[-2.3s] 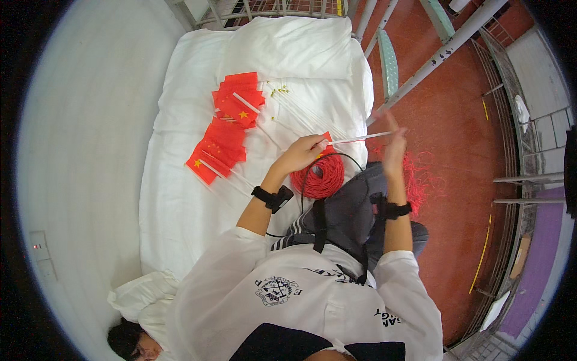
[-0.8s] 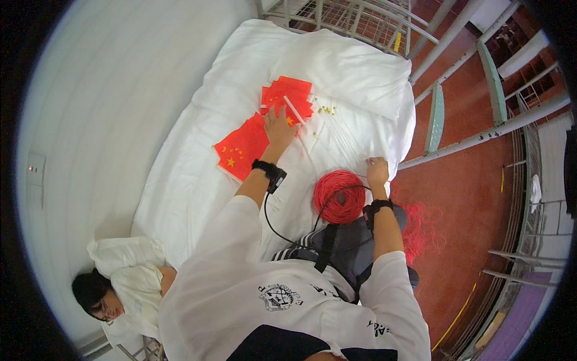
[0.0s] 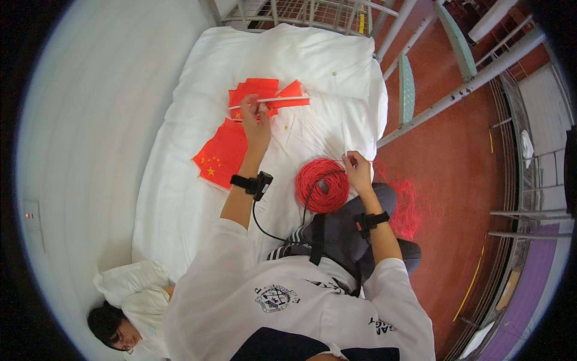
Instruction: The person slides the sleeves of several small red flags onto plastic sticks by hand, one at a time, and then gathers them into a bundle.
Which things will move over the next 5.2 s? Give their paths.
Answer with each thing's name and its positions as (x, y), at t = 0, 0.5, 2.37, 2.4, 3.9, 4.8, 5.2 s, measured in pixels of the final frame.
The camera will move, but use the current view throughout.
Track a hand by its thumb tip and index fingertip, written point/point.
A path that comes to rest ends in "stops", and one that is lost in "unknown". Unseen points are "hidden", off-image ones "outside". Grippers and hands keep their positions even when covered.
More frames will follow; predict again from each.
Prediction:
small red flag: (285, 96) (305, 119) (331, 169) (331, 168) (334, 176) (332, 183) (331, 184)
white plastic stick with gold tip: (341, 126) (398, 153) (418, 160) (416, 160) (421, 159) stops
left hand: (263, 105)/(263, 100) (285, 98)/(287, 84) (338, 149)/(339, 152) (338, 150)/(340, 153) (341, 155)/(340, 162) (347, 159)/(344, 165) (347, 160)/(348, 162)
right hand: (345, 156)/(347, 156) (352, 157)/(350, 153) (383, 150)/(380, 147) (382, 150)/(380, 147) (381, 153)/(379, 153) (387, 155)/(384, 155) (382, 158)/(380, 156)

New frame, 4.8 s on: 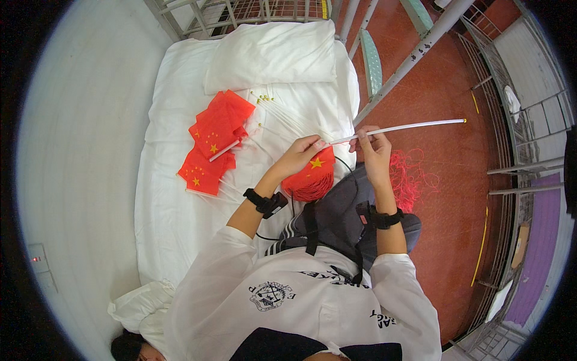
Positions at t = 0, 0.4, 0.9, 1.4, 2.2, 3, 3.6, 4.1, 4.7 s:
small red flag: (311, 170) (311, 170) (313, 169) (312, 163) (191, 155) (199, 168) stops
small red flag: (213, 136) (213, 136) (213, 136) (213, 136) (213, 136) (211, 134) (215, 140) (210, 137) (256, 108)
white plastic stick with gold tip: (398, 127) (398, 132) (363, 138) (274, 148) (214, 182) hidden hidden hidden hidden
left hand: (323, 143)/(322, 150) (323, 144)/(325, 146) (323, 142)/(318, 147) (323, 132)/(321, 132) (194, 169)/(191, 166) (231, 155)/(227, 154) (230, 176)/(224, 172) (221, 150)/(225, 152) (258, 126)/(255, 115)
right hand: (361, 131)/(358, 132) (357, 136)/(355, 134) (425, 124)/(436, 114) (327, 136)/(326, 119) (319, 124)/(319, 120) (322, 129)/(325, 126) (324, 124)/(326, 122) (306, 124)/(308, 120) (302, 123)/(304, 120)

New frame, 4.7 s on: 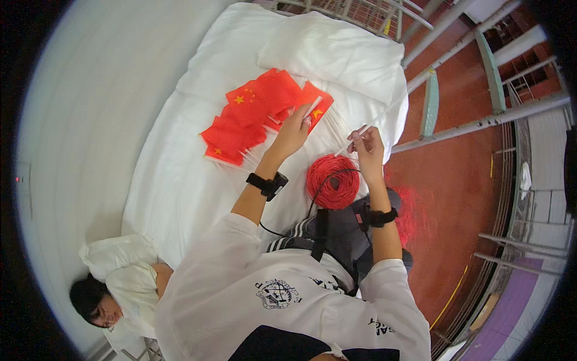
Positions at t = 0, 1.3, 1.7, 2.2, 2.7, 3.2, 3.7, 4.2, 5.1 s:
small red flag: (315, 102) (357, 169) (353, 168) (341, 169) (353, 164) (230, 136) (240, 136) stops
small red flag: (250, 102) (250, 102) (250, 102) (250, 102) (250, 102) (250, 102) (253, 101) (282, 83) (348, 161)
white plastic stick with gold tip: (366, 128) (416, 163) (424, 162) (389, 162) (310, 153) (239, 156) hidden hidden hidden
white plastic stick with gold tip: hidden hidden hidden hidden hidden hidden (372, 111) (388, 127) (378, 162)
left hand: (309, 119)/(309, 108) (348, 149)/(347, 151) (346, 151)/(344, 152) (333, 149)/(332, 148) (347, 151)/(348, 150) (215, 137)/(208, 135) (259, 118)/(240, 104) (286, 103)/(285, 91) (336, 156)/(342, 147)
right hand: (355, 135)/(357, 133) (396, 156)/(393, 153) (387, 156)/(386, 154) (455, 171)/(459, 159) (377, 151)/(371, 126) (357, 142)/(359, 140) (372, 135)/(375, 132) (369, 146)/(369, 142) (348, 160)/(347, 156)

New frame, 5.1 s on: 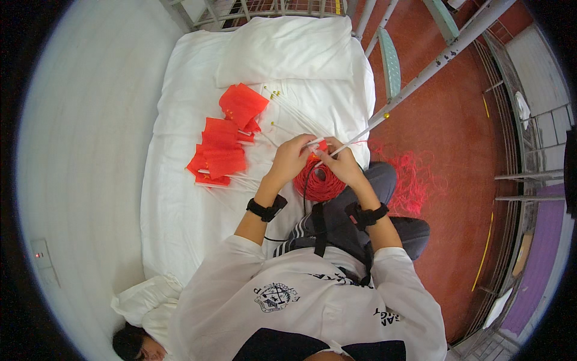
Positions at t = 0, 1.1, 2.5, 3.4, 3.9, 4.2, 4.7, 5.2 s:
small red flag: (317, 151) (314, 152) (323, 149) (214, 163) stops
small red flag: (243, 103) (243, 103) (243, 103) (243, 103) (243, 104) (283, 128) (303, 139) (320, 148)
small red flag: hidden hidden hidden hidden hidden (269, 118) (278, 127) (278, 127)
white plastic stick with gold tip: (352, 141) (377, 137) (304, 151) hidden hidden hidden hidden hidden
white plastic stick with gold tip: hidden hidden hidden hidden (327, 105) (346, 131) (368, 138) (384, 147)
left hand: (308, 149)/(311, 138) (303, 146)/(306, 140) (316, 149)/(318, 140) (228, 137)/(215, 129) (249, 116)/(243, 113) (293, 157)/(282, 151) (310, 170)/(303, 162) (307, 129)/(310, 129)
right hand: (321, 149)/(319, 145) (364, 128)/(349, 135) (356, 128)/(337, 107) (327, 127)/(332, 127) (334, 135)/(332, 133) (317, 142)/(316, 152) (318, 142)/(316, 147) (336, 151)/(335, 157)

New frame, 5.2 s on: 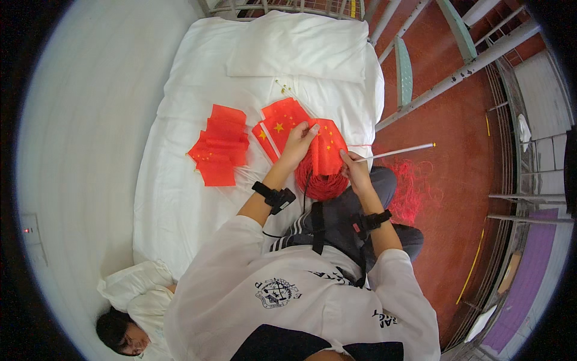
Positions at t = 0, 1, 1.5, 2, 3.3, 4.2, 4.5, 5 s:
small red flag: (327, 147) (322, 163) (325, 160) (315, 169) (318, 175) (320, 176) (321, 177) (310, 173)
white plastic stick with gold tip: (389, 153) (383, 140) (385, 135) (388, 146) (391, 142) (400, 143) (397, 133) (387, 144)
left hand: (317, 127)/(319, 127) (329, 154)/(327, 133) (326, 147)/(326, 136) (321, 145)/(323, 139) (328, 149)/(331, 146) (330, 151)/(333, 146) (331, 153)/(334, 146) (328, 151)/(329, 146)
right hand: (343, 152)/(340, 158) (338, 148)/(335, 149) (340, 150)/(337, 152) (347, 146)/(341, 145) (366, 140)/(358, 140) (369, 142)/(362, 142) (356, 144)/(350, 144) (458, 139)/(458, 119)

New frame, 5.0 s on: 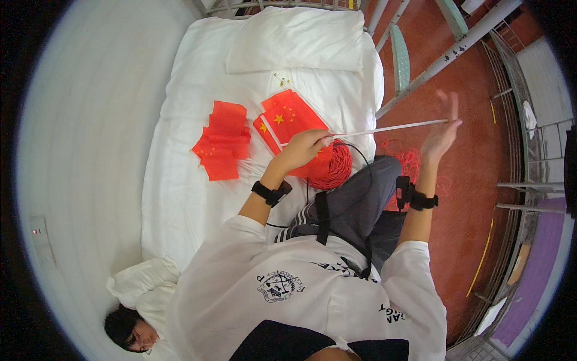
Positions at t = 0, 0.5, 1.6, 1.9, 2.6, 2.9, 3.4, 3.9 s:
small red flag: (312, 162) (275, 164) (337, 145) (255, 115) (228, 121) stops
small red flag: (291, 115) (291, 115) (291, 115) (291, 115) (291, 115) (292, 117) (310, 112) (322, 118)
white plastic stick with gold tip: (386, 129) (310, 136) (301, 133) (235, 140) hidden hidden hidden hidden
white plastic stick with gold tip: hidden hidden hidden hidden (315, 106) (329, 95) (378, 114) (390, 130)
left hand: (328, 139)/(329, 134) (320, 133)/(321, 130) (328, 136)/(333, 127) (233, 123)/(223, 111) (266, 131)/(260, 130) (279, 125)/(269, 128) (306, 119)/(307, 115) (320, 128)/(322, 127)
right hand: (459, 120)/(457, 101) (377, 119)/(372, 107) (344, 134)/(357, 108) (339, 131)/(341, 117) (338, 127)/(341, 125) (349, 122)/(351, 120) (340, 139)/(341, 137) (347, 125)/(345, 123)

